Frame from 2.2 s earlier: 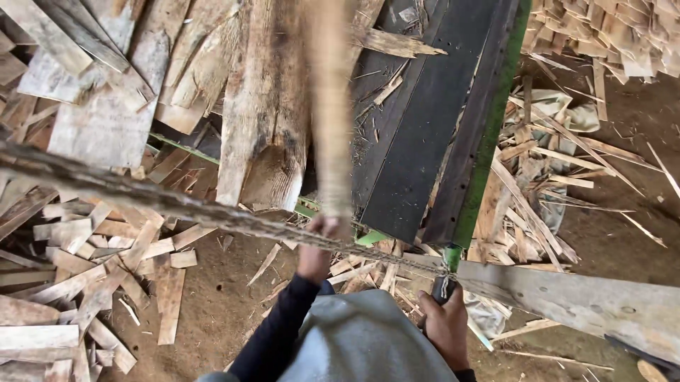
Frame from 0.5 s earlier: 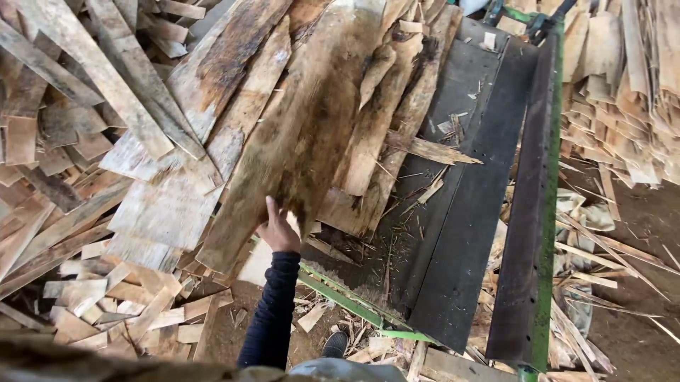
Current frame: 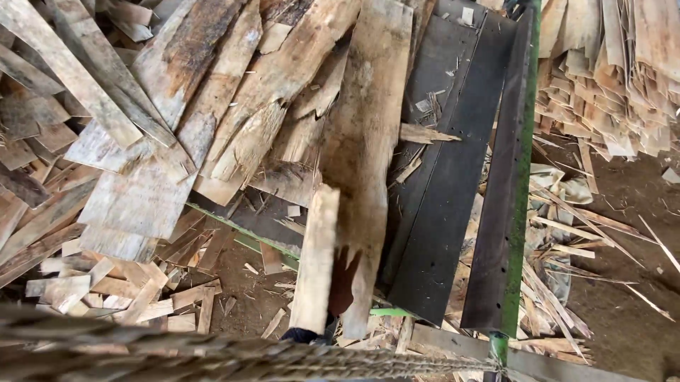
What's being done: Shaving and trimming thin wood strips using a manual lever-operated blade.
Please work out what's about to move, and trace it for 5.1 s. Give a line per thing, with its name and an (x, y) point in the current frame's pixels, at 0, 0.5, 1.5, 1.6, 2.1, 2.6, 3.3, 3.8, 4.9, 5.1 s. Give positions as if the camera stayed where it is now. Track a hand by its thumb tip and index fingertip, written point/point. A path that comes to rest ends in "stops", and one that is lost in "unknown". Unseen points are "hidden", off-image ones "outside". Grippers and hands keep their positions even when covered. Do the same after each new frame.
wide veneer sheet with notched end: (361, 149) (348, 157) (374, 163) (379, 167) (394, 173) (393, 171) (397, 166) (400, 168) (435, 191) (438, 183)
pointed pale veneer piece: hidden hidden hidden hidden hidden (318, 265) (238, 195) stops
left hand: (345, 247)/(345, 225) (276, 231)/(258, 212) (287, 258)/(294, 256) (289, 264)/(295, 260) (313, 262)/(318, 256) (296, 263)/(304, 258) (342, 287)/(338, 281) (353, 272)/(351, 273) (372, 273)/(379, 270) (373, 271)/(379, 259)

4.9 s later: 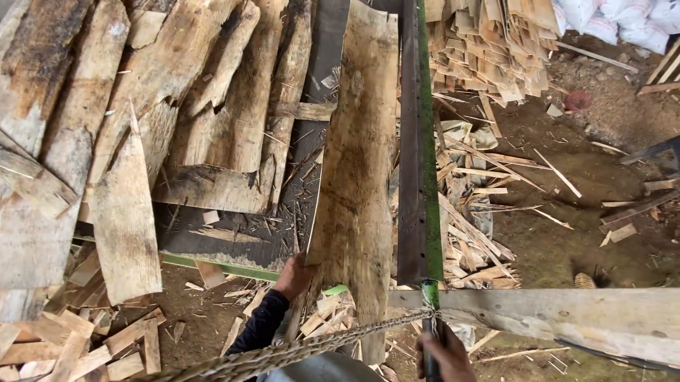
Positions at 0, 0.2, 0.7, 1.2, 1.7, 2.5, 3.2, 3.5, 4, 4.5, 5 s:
green lever blade with black handle: (418, 149) (421, 144) (418, 141) (401, 146) (400, 143) (395, 149) (424, 150) (425, 150) (428, 152) (426, 153) (435, 156)
wide veneer sheet with notched end: (359, 164) (361, 156) (355, 159) (358, 153) (360, 145) (350, 144) (358, 133) (353, 139) (359, 150) (352, 148) (384, 128)
left hand: (314, 259)/(321, 254) (314, 257)/(319, 244) (317, 249)/(315, 233) (319, 246)/(321, 238) (325, 227)/(321, 222) (316, 207)/(326, 205) (314, 221)/(317, 215) (306, 246)/(310, 233) (354, 241)/(337, 214) (368, 234)/(359, 207) (340, 213)/(342, 204)
right hand: (444, 325)/(425, 326) (420, 338)/(429, 324) (435, 344)/(444, 317) (398, 337)/(411, 327) (398, 334)/(413, 318) (385, 331)/(399, 320) (411, 327)/(425, 321) (416, 328)/(427, 326) (418, 327)/(427, 325) (416, 324)/(426, 319) (418, 331)/(430, 320)

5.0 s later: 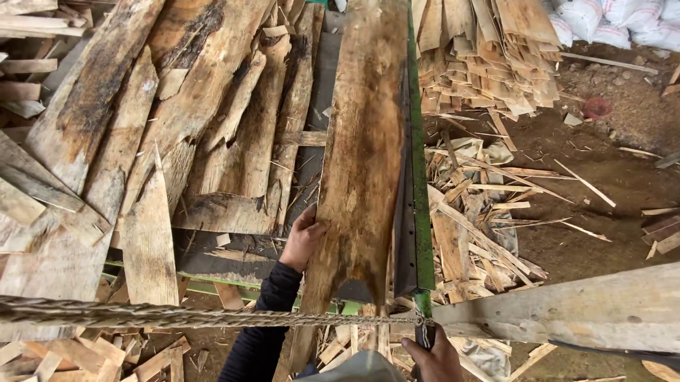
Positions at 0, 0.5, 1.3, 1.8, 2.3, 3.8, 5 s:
green lever blade with black handle: (414, 170) (403, 179) (401, 176) (406, 164) (407, 161) (389, 157) (378, 158)
wide veneer sheet with notched end: (363, 149) (347, 184) (346, 180) (346, 173) (350, 173) (365, 186) (356, 190)
left hand: (326, 228)/(326, 219) (317, 273)/(317, 258) (321, 269)/(319, 270) (298, 259)/(300, 266) (321, 300)/(324, 286) (355, 332)/(356, 327) (356, 311)/(352, 314)
right hand: (406, 340)/(423, 331) (402, 341)/(415, 343) (402, 336)/(416, 336) (404, 334)/(416, 334) (405, 337)/(419, 329) (399, 337)/(413, 313) (392, 339)/(403, 319)

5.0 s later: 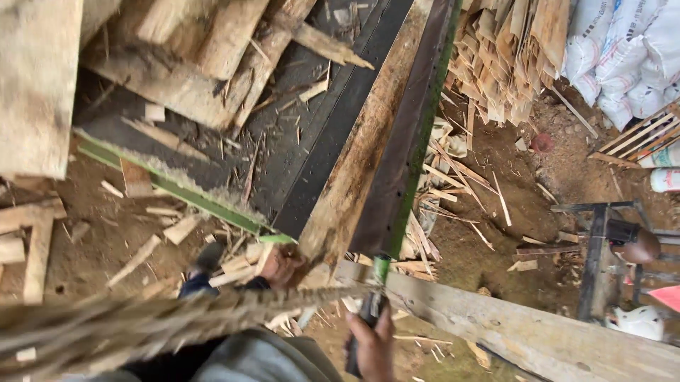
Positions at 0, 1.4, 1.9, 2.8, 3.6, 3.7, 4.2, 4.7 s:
green lever blade with black handle: (409, 122) (514, 192) (523, 187) (553, 229) (585, 233) (602, 255) stops
wide veneer sheet with notched end: (363, 143) (380, 140) (380, 143) (314, 286) stops
long narrow brown wood strip: hidden hidden hidden (371, 160) (384, 141) (391, 144) (381, 146) (239, 104)
left hand: (302, 260)/(296, 260) (324, 243)/(318, 245) (325, 241)/(318, 243) (326, 237)/(317, 234) (321, 242)/(332, 237) (331, 245)/(338, 237) (363, 188)/(363, 176) (317, 183)/(317, 183)
right hand: (348, 318)/(364, 300) (346, 318)/(358, 312) (352, 319)/(365, 305) (358, 318)/(375, 307) (374, 318)/(366, 314) (398, 315)/(365, 299) (332, 312)/(335, 291) (400, 323)/(407, 306)

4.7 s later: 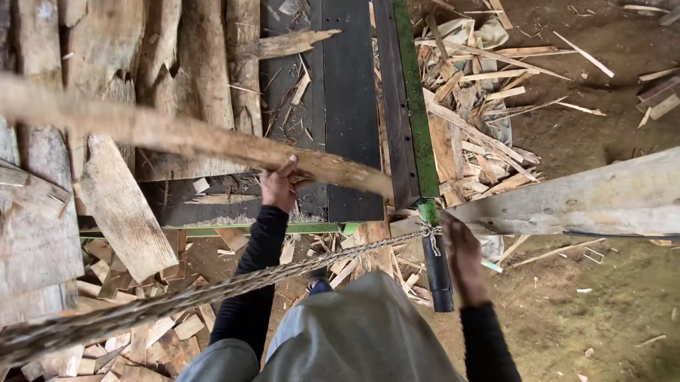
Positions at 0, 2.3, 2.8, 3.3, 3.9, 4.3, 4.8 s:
green lever blade with black handle: (404, 90) (382, 50) (353, 39) (364, 56) (382, 117) (418, 150) (427, 153)
long narrow brown wood strip: (202, 138) (246, 153) (209, 146) outside hidden hidden hidden
left hand: (298, 159)/(302, 159) (303, 231)/(301, 229) (288, 237)/(279, 226) (30, 250)/(18, 227) (289, 216)/(283, 198) (442, 286)/(441, 268) (445, 269)/(436, 263)
right hand: (446, 233)/(448, 215) (409, 254)/(423, 227) (407, 232)/(417, 211) (412, 214)/(418, 204) (403, 230)/(411, 208) (431, 250)/(424, 233) (417, 275)/(409, 278)

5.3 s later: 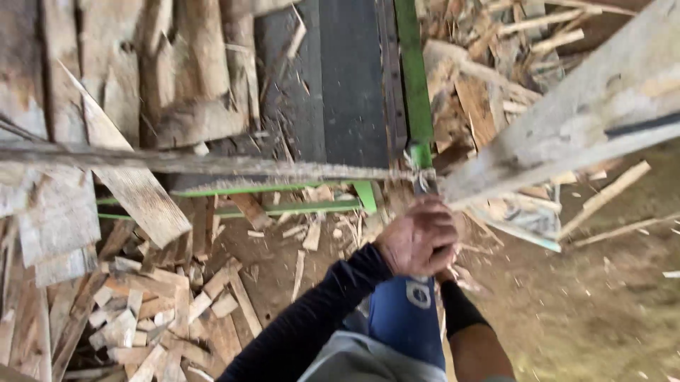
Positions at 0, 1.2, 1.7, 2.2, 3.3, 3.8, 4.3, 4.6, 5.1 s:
green lever blade with black handle: (404, 58) hidden hidden outside outside stops
wide veneer sheet with notched end: (398, 199) (430, 166) (411, 190) (396, 209) (455, 1) (472, 5) outside outside (320, 42)
right hand: (430, 240)/(440, 233) (415, 193)/(416, 199) unknown

